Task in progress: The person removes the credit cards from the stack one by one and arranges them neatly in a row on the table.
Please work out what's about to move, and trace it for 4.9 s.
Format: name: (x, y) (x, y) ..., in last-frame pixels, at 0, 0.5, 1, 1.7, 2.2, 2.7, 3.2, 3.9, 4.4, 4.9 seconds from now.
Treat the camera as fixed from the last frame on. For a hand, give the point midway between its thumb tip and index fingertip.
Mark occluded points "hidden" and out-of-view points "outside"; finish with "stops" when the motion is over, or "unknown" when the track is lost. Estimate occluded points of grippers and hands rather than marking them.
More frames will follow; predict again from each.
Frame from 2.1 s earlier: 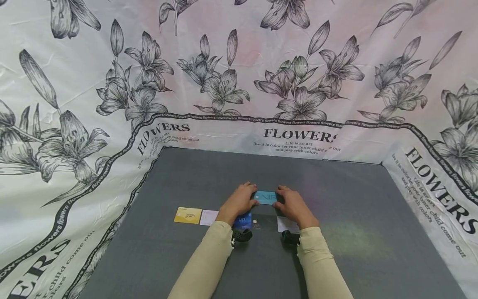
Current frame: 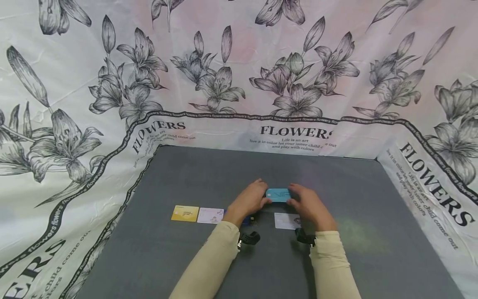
teal credit card: (278, 195) (289, 200) (291, 203) (287, 202) (287, 202) (287, 201) (288, 202) (302, 203) (312, 211) (317, 219)
left hand: (273, 194) (285, 197) (287, 199) (282, 200) (282, 199) (281, 199) (282, 199) (295, 200) (304, 210) (309, 217)
right hand: (291, 193) (303, 199) (305, 202) (300, 202) (300, 201) (300, 201) (300, 201) (313, 202) (325, 211) (329, 219)

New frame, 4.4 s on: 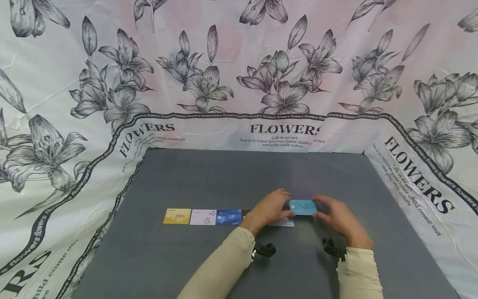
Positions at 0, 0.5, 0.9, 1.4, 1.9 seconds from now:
teal credit card: (302, 207) (308, 215) (307, 216) stops
left hand: (296, 206) (300, 213) stops
right hand: (315, 206) (320, 213) stops

